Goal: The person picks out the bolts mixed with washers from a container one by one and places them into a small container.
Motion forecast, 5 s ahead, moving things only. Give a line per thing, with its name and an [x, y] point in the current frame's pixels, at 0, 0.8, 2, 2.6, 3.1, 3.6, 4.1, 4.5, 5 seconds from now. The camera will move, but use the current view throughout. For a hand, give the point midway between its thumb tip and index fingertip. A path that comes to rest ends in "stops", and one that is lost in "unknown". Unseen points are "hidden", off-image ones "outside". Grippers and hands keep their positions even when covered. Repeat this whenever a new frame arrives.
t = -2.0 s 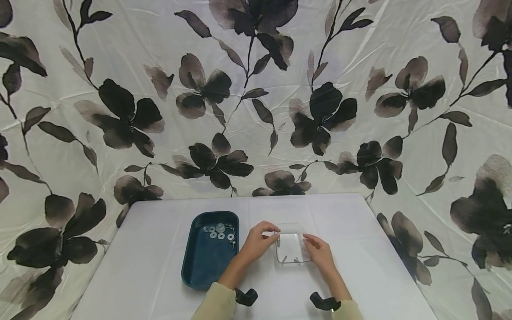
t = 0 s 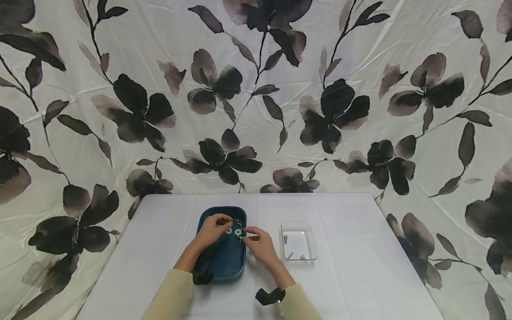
left hand: [225, 221] [229, 220] [228, 221] [229, 220] [230, 221] [233, 217] [234, 217] [234, 219] [236, 225]
right hand: [237, 232] [237, 236] [237, 235] [238, 236] [238, 236] [238, 236] [238, 235] [243, 231] [271, 221]

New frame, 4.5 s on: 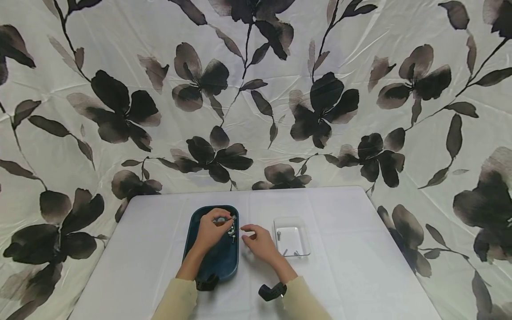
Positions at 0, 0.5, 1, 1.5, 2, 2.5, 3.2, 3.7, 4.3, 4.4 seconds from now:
short silver bolt: [234, 218] [236, 224] [236, 228] [239, 230] [252, 227] [270, 227] [293, 226] [295, 227] hidden hidden
left hand: [226, 218] [228, 225] [227, 229] [231, 231] [244, 228] [262, 226] [284, 226] [287, 227] [284, 225] [283, 224]
right hand: [235, 231] [263, 219] [293, 217] [296, 224] [297, 226] stops

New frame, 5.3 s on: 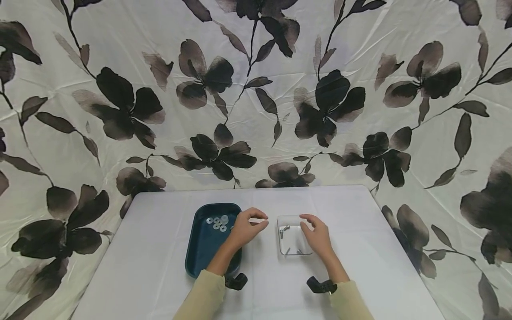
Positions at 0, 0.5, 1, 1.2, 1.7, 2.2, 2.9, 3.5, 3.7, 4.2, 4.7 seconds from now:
left hand: [260, 219] [244, 218] [232, 215] [229, 216] [227, 216] [225, 220] [226, 224] [223, 224] stops
right hand: [292, 217] [265, 213] [240, 220] [236, 225] [232, 233] stops

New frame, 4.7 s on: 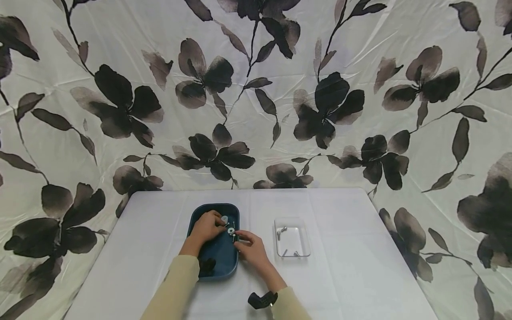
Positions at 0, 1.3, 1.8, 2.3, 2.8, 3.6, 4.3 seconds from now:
thin silver bolt: [225, 226] [232, 216] [233, 220] [232, 228] [233, 233] [244, 230] [270, 228]
left hand: [219, 225] [223, 217] [223, 222] [224, 228] [223, 233] [234, 230] [260, 227]
right hand: [228, 236] [229, 236] [236, 230] [268, 217] [296, 219] [296, 230] [296, 230]

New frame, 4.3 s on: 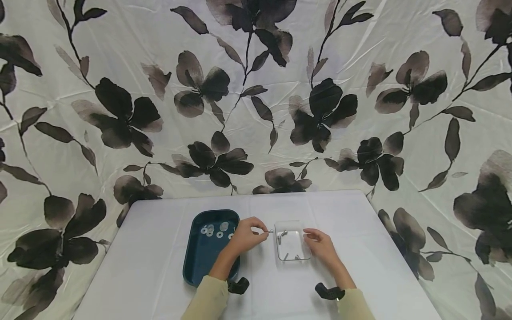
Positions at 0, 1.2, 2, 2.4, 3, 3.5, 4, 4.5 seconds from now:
thin silver bolt: [270, 232] [300, 234] [288, 237] [282, 238] stops
left hand: [260, 231] [288, 234] [284, 230] [265, 223] [229, 220] [223, 223] [220, 228] [224, 233]
right hand: [296, 233] [296, 233] [296, 232] [296, 233] [291, 224] [257, 228] [233, 239] [228, 243]

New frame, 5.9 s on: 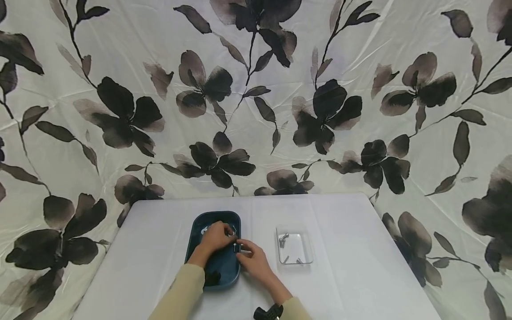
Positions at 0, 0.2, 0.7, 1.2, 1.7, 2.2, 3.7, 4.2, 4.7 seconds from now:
long silver bolt: hidden hidden [232, 233] [232, 232] [232, 227] [233, 223] [238, 240] [245, 240] [262, 239]
left hand: [227, 235] [225, 231] [226, 231] [225, 229] [224, 226] [223, 224] [229, 241] [236, 240] [253, 238]
right hand: [231, 246] [231, 245] [231, 245] [231, 245] [231, 245] [232, 245] [302, 227] [302, 236] [301, 237]

